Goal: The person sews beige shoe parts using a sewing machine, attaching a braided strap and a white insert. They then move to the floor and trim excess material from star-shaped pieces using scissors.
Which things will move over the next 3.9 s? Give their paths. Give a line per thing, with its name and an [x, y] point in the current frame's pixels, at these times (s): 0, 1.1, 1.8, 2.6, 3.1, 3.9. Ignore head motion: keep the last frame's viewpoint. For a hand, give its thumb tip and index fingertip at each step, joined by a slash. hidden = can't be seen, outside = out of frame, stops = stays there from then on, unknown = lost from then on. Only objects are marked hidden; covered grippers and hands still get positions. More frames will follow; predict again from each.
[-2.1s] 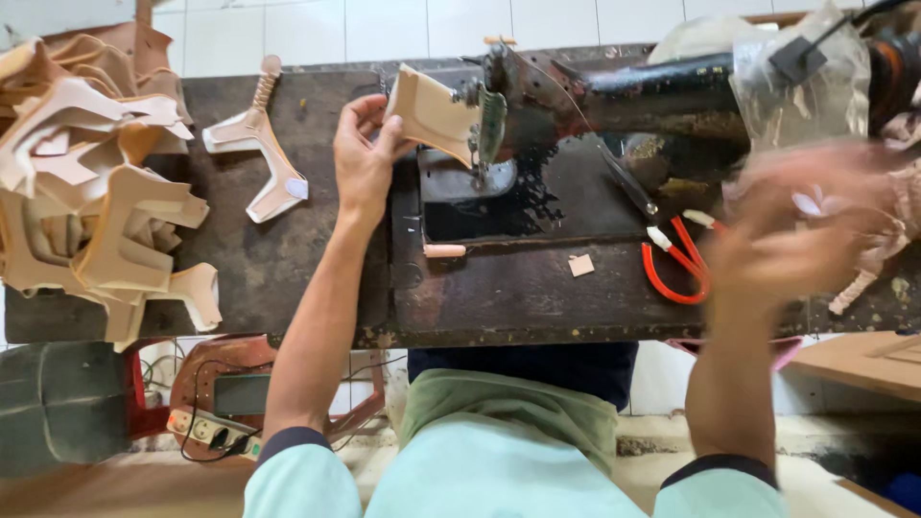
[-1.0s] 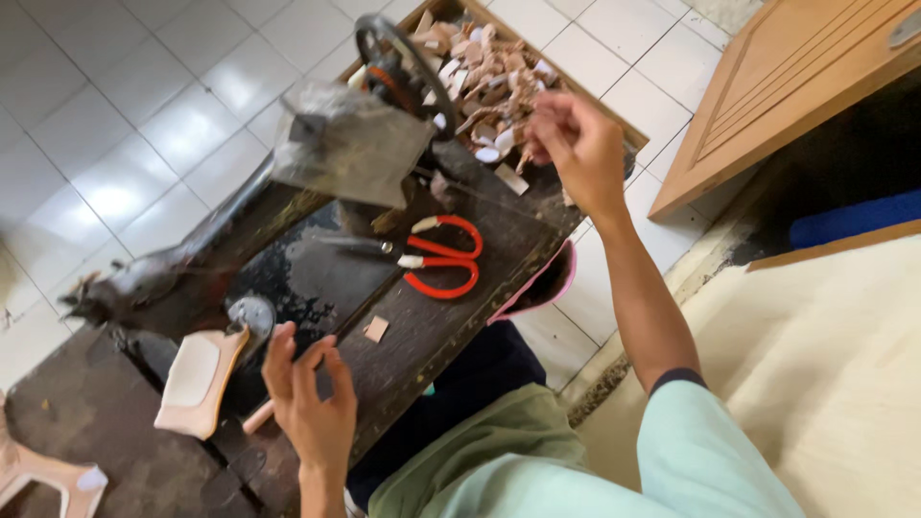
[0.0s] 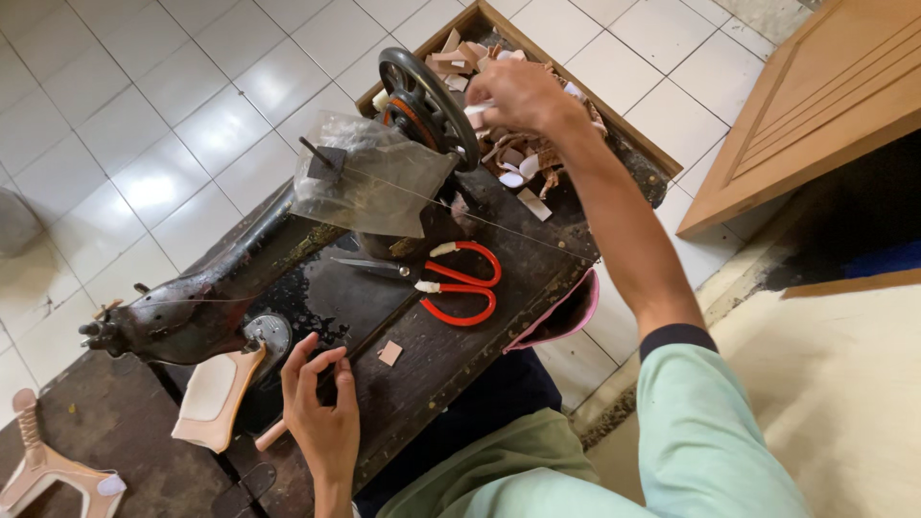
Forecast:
beige braided strap: hidden [546, 86] [566, 119] [325, 350] [313, 385] [308, 368]
red-handled scissors: [429, 278] [429, 278] [429, 278] [475, 272] [449, 380] [464, 335]
left hand: [343, 365]/[339, 354] [354, 332]/[351, 322] [360, 331]/[357, 321] [350, 375]/[352, 352] [354, 406]/[351, 383] [332, 400]/[299, 377]
right hand: [481, 126]/[475, 104] [550, 81]/[545, 78] [569, 121]/[567, 102] [477, 273]/[461, 233] [454, 414]/[440, 358] [457, 364]/[463, 312]

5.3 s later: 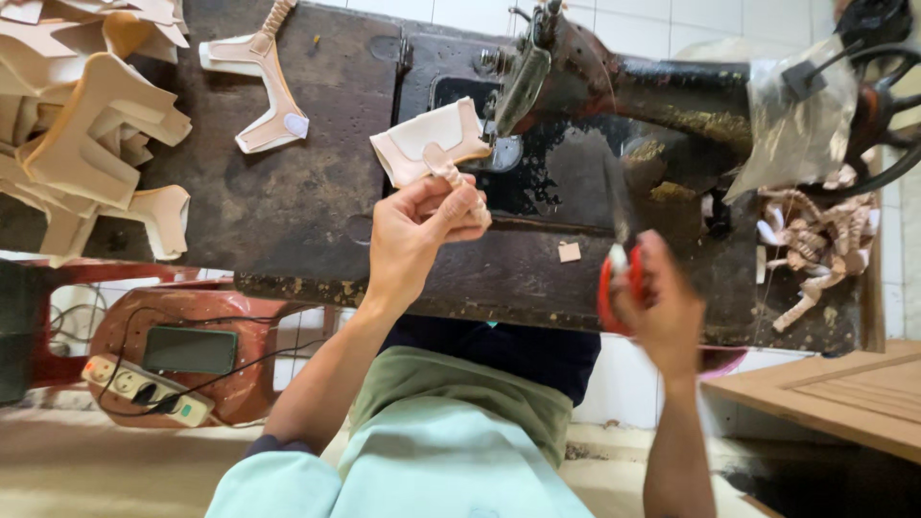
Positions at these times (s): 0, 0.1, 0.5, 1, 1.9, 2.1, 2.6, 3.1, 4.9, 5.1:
beige shoe upper with white insert: [429, 141] [429, 141] [429, 141] [429, 141] [429, 141] [429, 141] [429, 141] [447, 161] [432, 169] [430, 165]
beige braided strap: [455, 180] [458, 183] [468, 194] [474, 197] [535, 244] [532, 290] [512, 265] [530, 216] [504, 190] [501, 191]
red-handled scissors: [620, 259] [597, 303] [566, 300] [557, 308] [650, 242] [686, 248] stops
left hand: [464, 191]/[472, 177] [468, 196]/[476, 186] [476, 210]/[485, 197] [483, 213]/[489, 207] [516, 271]/[532, 249] [526, 303]/[524, 284] [492, 267]/[492, 217] [448, 196]/[460, 176] [442, 227]/[468, 186] [434, 226]/[466, 190]
right hand: [611, 277]/[642, 234] [562, 301]/[607, 263] [537, 307]/[580, 275] [526, 326]/[563, 286] [635, 265]/[671, 235] [540, 307]/[543, 270] [526, 281]/[530, 263] [548, 226]/[549, 215] [763, 163]/[795, 140] [747, 167]/[775, 147]

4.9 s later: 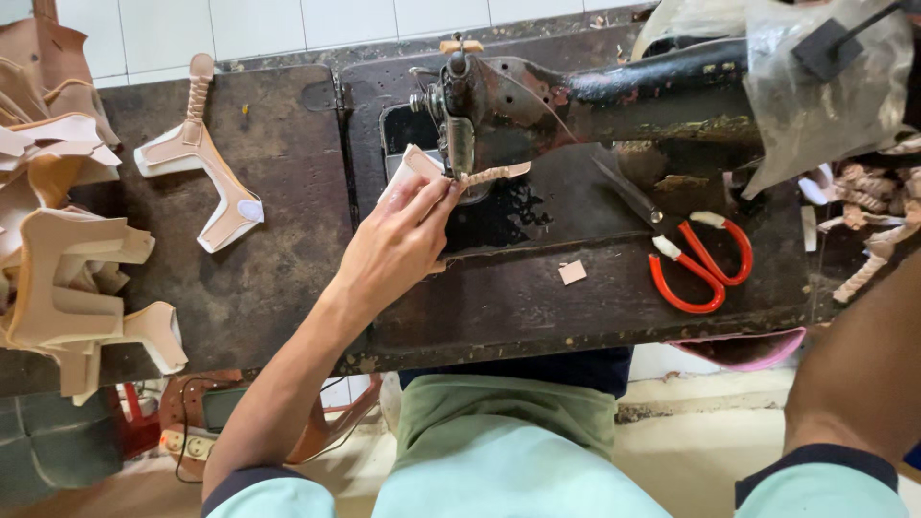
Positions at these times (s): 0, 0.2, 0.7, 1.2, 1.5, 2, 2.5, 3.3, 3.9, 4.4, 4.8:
beige shoe upper with white insert: [410, 173] [409, 169] [400, 178] [396, 185] [395, 187] [392, 185] [391, 189] [406, 163] [417, 227] [482, 242] [484, 245]
left hand: [438, 229]/[454, 181] [429, 230]/[452, 186] [431, 233]/[450, 184] [432, 232]/[450, 181] [435, 248]/[448, 183] [438, 256]/[452, 183] [438, 261]/[450, 184] [425, 217]/[439, 192] [430, 192]/[421, 165] [438, 215]/[443, 189] [433, 222]/[439, 196]
right hand: [797, 80]/[839, 39] [779, 84]/[814, 49] [800, 76]/[844, 33] [502, 188]/[491, 174] [502, 188]/[491, 173] [498, 65]/[472, 46] [507, 189]/[501, 168] [498, 179]/[501, 162] [487, 62]/[473, 41] [858, 81]/[876, 73] [845, 112]/[879, 88]

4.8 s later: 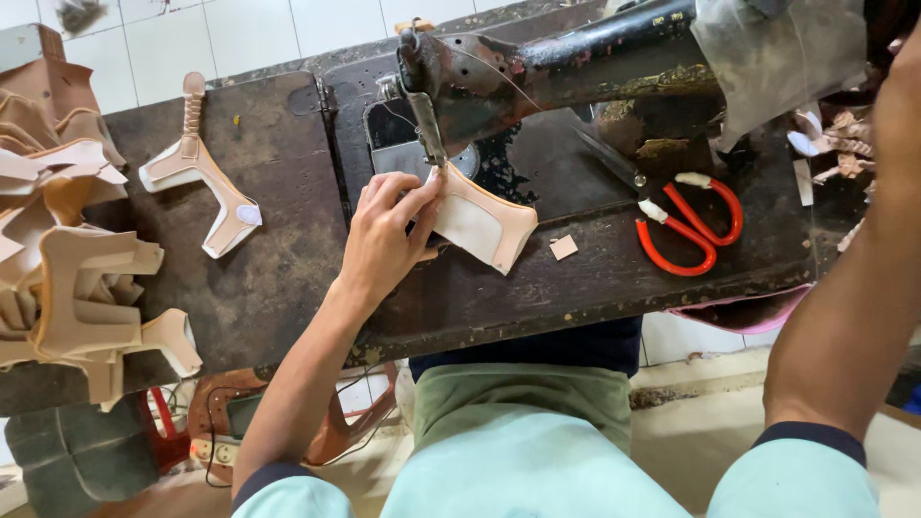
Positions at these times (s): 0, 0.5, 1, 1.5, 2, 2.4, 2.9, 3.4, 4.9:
beige shoe upper with white insert: [482, 220] [482, 228] [490, 234] [488, 232] [482, 229] [483, 227] [492, 235] stops
red-handled scissors: [662, 201] [657, 211] [488, 291] [488, 284] [644, 215] [650, 196] stops
small beige square patch: [563, 248] [563, 248] [563, 248] [563, 248] [563, 248] [563, 252] [461, 187] hidden hidden
left hand: [433, 209]/[437, 182] [435, 214]/[433, 185] [430, 214]/[436, 188] [432, 215]/[441, 189] [433, 209]/[428, 184] [436, 209]/[438, 183] [447, 221]/[450, 192] [453, 230]/[450, 214] [439, 224]/[448, 178]
right hand: [835, 53]/[867, 24] [666, 250]/[683, 201] [514, 285]/[461, 298] [492, 279]/[460, 301] [625, 227]/[646, 190] [556, 256]/[581, 248] [491, 189]/[484, 178] [457, 183]/[468, 184] [461, 177]/[496, 179]

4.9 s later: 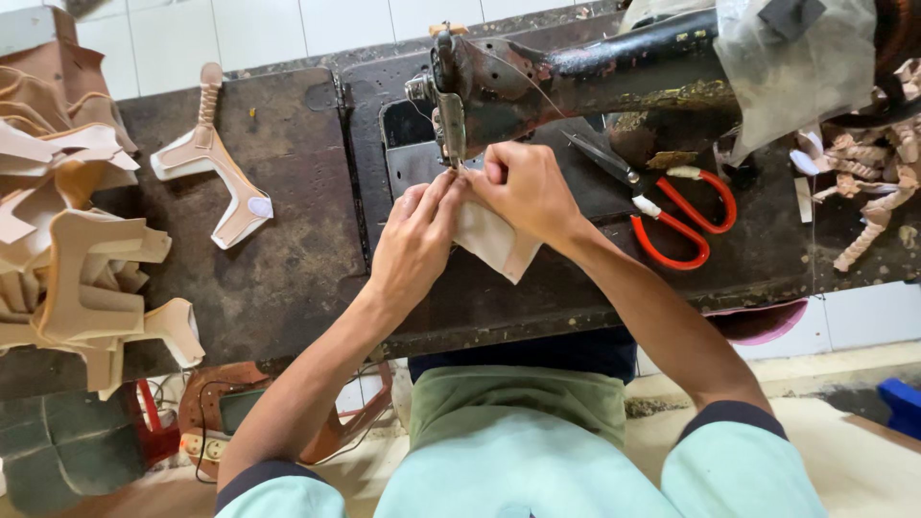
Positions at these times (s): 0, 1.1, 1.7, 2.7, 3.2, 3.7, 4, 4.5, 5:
beige shoe upper with white insert: [497, 237] [485, 225] [486, 224] [488, 229] [483, 233] [480, 228] [483, 219] [482, 214] [492, 202]
left hand: [445, 223]/[456, 178] [434, 250]/[449, 177] [434, 231]/[451, 172] [439, 248]/[452, 183] [437, 257]/[450, 186] [432, 261]/[447, 177] [431, 252]/[448, 179] [430, 226]/[445, 178] [454, 202]/[439, 198]
right hand: [468, 178]/[502, 181] [887, 48]/[867, 68] [908, 43]/[863, 77] [464, 58]/[451, 26] [488, 178]/[488, 164] [479, 193]/[477, 176] [477, 185]/[477, 171] [474, 180]/[477, 166] [470, 116]/[469, 86]

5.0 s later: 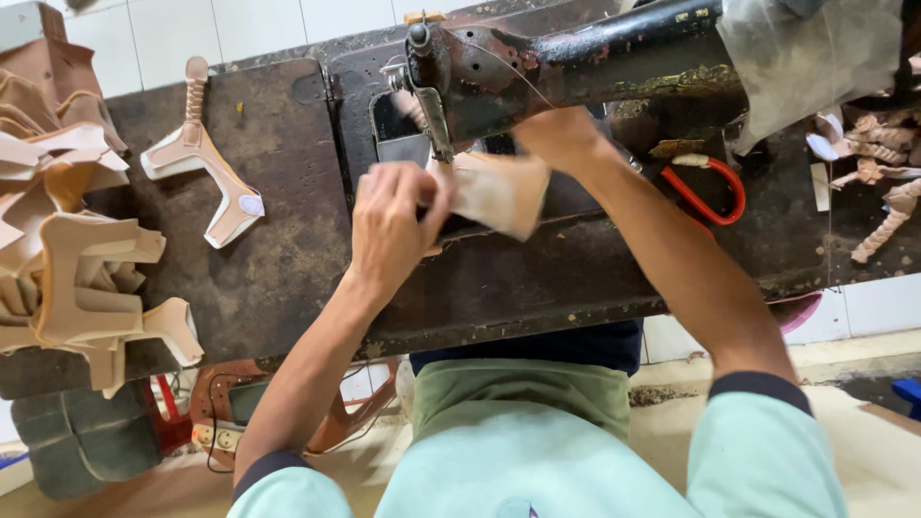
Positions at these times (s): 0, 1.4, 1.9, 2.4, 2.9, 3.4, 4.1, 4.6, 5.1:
beige shoe upper with white insert: [492, 191] [486, 163] [482, 156] [482, 155] [393, 114] [402, 102] [401, 108] [394, 104] [384, 102]
beige braided strap: [412, 109] hidden hidden hidden [455, 207] [453, 193] [447, 210] [448, 204] [448, 201]
left hand: [454, 193]/[438, 188] [435, 168]/[417, 166] [432, 164]/[418, 162] [433, 166]/[420, 164] [461, 200]/[454, 176] [451, 204]/[456, 170] [441, 225]/[450, 185] [445, 211]/[447, 179] [446, 207]/[447, 174]
right hand: [467, 103]/[466, 70] [527, 119]/[513, 118] [517, 119]/[509, 123] [503, 119]/[492, 115] [486, 86]/[486, 5] [486, 132]/[492, 107] [483, 125]/[482, 105] [475, 109]/[474, 89] [462, 103]/[465, 79]

